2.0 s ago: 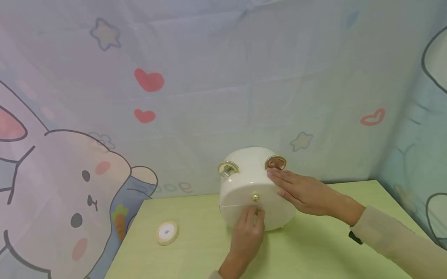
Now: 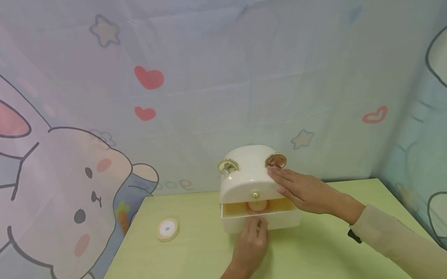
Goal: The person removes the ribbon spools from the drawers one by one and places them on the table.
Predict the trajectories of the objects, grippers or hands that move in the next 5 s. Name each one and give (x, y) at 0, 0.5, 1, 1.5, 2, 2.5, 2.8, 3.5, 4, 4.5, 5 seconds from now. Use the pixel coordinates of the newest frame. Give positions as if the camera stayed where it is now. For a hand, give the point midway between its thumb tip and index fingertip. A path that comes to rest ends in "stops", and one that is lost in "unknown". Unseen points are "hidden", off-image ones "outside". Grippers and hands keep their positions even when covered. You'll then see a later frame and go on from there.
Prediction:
white middle drawer with pearl knob: (260, 215) (262, 220) (263, 225) (264, 228) (265, 231) stops
pink ribbon spool: (258, 205) (259, 210) (260, 217) (261, 223) (261, 228) stops
left hand: (260, 218) (263, 226) (262, 234) (265, 242) (265, 251) (267, 257) (271, 259) (271, 260) (263, 247) (259, 234) (253, 224)

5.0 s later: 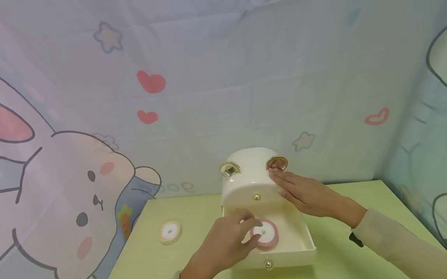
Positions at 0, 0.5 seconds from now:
left hand: (255, 227) (259, 218)

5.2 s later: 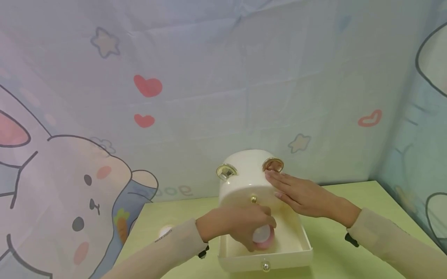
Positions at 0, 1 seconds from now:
pink ribbon spool: (261, 235) (244, 229)
left hand: (261, 233) (244, 228)

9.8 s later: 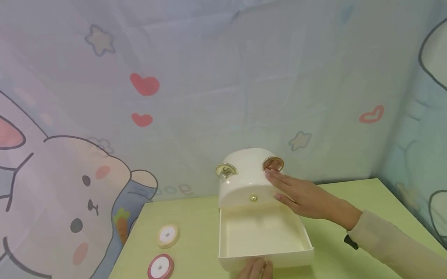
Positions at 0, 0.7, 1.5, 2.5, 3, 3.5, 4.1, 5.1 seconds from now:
white middle drawer with pearl knob: (265, 237) (265, 234) (261, 226) (256, 217) stops
left hand: (272, 266) (267, 253) (261, 232) (255, 215) (255, 212) (256, 211) (255, 211) (258, 231)

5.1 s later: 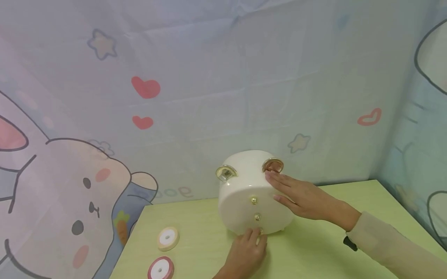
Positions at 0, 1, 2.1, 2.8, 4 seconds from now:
white bottom drawer with pearl knob: (257, 231) (257, 231) (257, 229) (259, 230) (262, 241)
left hand: (258, 233) (257, 225) (258, 224) (258, 226) (267, 255)

